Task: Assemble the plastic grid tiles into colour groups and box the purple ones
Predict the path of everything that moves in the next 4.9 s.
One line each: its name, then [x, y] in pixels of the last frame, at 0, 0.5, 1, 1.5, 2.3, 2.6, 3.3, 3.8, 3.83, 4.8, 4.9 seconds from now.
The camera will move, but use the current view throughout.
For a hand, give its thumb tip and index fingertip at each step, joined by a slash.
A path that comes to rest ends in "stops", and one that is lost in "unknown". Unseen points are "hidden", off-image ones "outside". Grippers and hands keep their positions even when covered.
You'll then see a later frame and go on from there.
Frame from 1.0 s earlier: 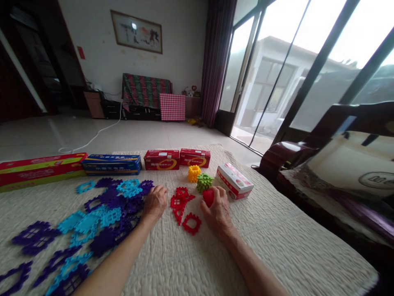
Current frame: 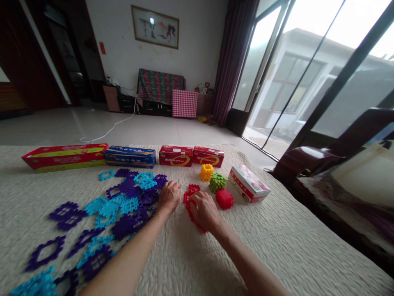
red window grid tile: [188, 198] [187, 198] [184, 203] [192, 204] [193, 202] [223, 193] hidden hidden hidden hidden hidden
red square frame tile: [194, 189] [194, 189] [194, 189] [194, 189] [194, 189] [194, 189] [194, 189] [194, 189] [194, 189] [204, 186] [211, 186]
red triangle tile: [202, 196] [202, 196] [202, 196] [202, 196] [202, 196] [202, 196] [202, 196] [195, 200] [194, 200] [189, 202] [189, 202]

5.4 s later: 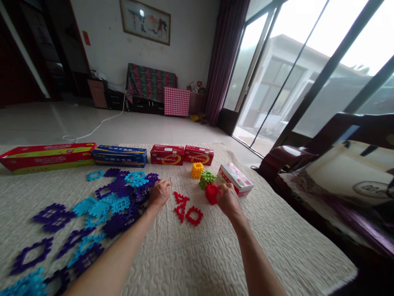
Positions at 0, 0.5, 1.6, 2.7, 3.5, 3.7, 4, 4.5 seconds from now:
red tile with rounded hole: [194, 215] [193, 214] [193, 202] hidden hidden hidden hidden hidden
red triangle tile: [180, 211] [180, 211] [180, 211] [180, 211] [175, 205] stops
red triangle tile: [180, 198] [180, 198] [180, 198] [180, 198] [172, 202] stops
left hand: [165, 187]/[171, 186] [165, 187]/[171, 186] [165, 188]/[171, 186] [165, 188]/[171, 187] [165, 186]/[171, 185] [165, 187]/[172, 185] [167, 189]/[173, 188] [163, 182]/[170, 175]
right hand: [221, 192]/[216, 189] [195, 224]/[195, 213] [194, 207]/[191, 197] [199, 196]/[194, 188] [178, 208]/[175, 196] [178, 209]/[176, 199] stops

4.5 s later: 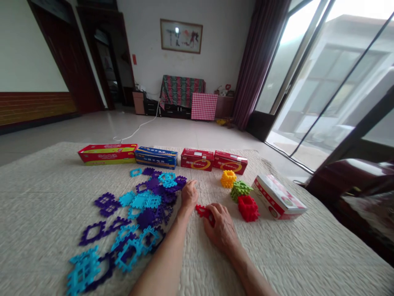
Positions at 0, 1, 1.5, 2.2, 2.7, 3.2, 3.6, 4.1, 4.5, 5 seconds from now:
red triangle tile: [209, 216] [212, 211] [203, 208] [202, 209] [207, 210] [209, 215] [211, 216] [211, 216] [219, 217] [213, 211]
red triangle tile: [201, 210] [200, 209] [199, 207] [199, 206] [206, 205] [211, 207] stops
right hand: [207, 219]/[205, 210] [213, 218]/[208, 205] [207, 220]/[198, 201] [201, 212]/[200, 208] [209, 212]/[207, 198] [210, 206]/[212, 202] [210, 197]/[213, 195] [229, 211]/[220, 211] [227, 220]/[221, 222] [220, 214]/[213, 216]

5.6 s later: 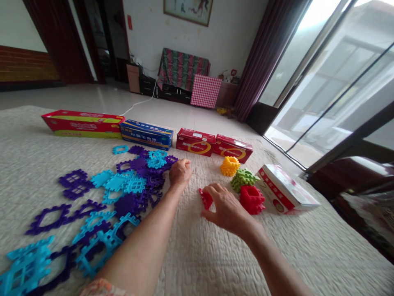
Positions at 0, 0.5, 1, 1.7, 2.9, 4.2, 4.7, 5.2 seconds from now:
right hand: [206, 211]/[203, 195] [208, 207]/[200, 189] [221, 205]/[200, 189] [206, 201]/[205, 192] [202, 203]/[205, 198] [246, 198]/[262, 186] [245, 199]/[256, 186] [248, 200]/[257, 189]

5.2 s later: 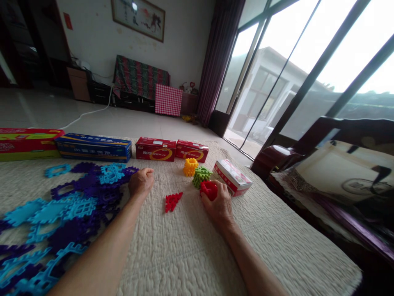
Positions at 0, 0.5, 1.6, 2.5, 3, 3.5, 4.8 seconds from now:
red triangle tile: [173, 202] [173, 202] [173, 202] [174, 199] [174, 200] [209, 182] hidden
red triangle tile: [172, 201] [172, 201] [172, 201] [173, 198] [173, 199] [209, 182] hidden
right hand: [205, 193]/[211, 182] [209, 195]/[213, 183] [192, 203]/[190, 188] [172, 206]/[170, 196] [171, 210]/[172, 198] [205, 185]/[209, 175] [148, 205]/[148, 197]

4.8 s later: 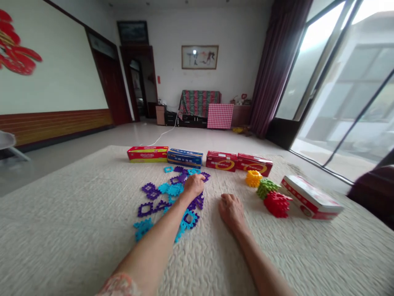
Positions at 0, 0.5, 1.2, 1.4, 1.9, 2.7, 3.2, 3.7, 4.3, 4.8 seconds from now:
light blue frame tile: [169, 169] [169, 169] [169, 169] [169, 169] [169, 169] [169, 169] [169, 169] [219, 192] [226, 191] [227, 190]
light blue frame tile: [194, 172] [194, 172] [194, 172] [194, 172] [194, 172] [202, 166] [223, 174] stops
light blue tile with round hole: [201, 175] [201, 175] [201, 175] [201, 175] [201, 175] [201, 175] [203, 177] [206, 179] [224, 180] hidden
purple window grid tile: [151, 192] [156, 195] [171, 200] [171, 200] [171, 200] hidden hidden hidden hidden hidden
left hand: [200, 179]/[205, 178] [153, 184]/[152, 181] [174, 168]/[176, 166] [177, 166]/[177, 165] [180, 173]/[181, 176] [198, 168]/[199, 168] [213, 172]/[214, 174] [202, 181]/[207, 174] [220, 176]/[221, 171] [224, 181]/[228, 180]
right hand: [223, 201]/[221, 196] [225, 192]/[223, 194] [226, 191]/[223, 192] [226, 190]/[223, 192] [226, 191]/[223, 192] [229, 188]/[226, 188] [232, 187]/[229, 185] [224, 192]/[222, 187] [232, 194]/[230, 187] [230, 192]/[231, 184]

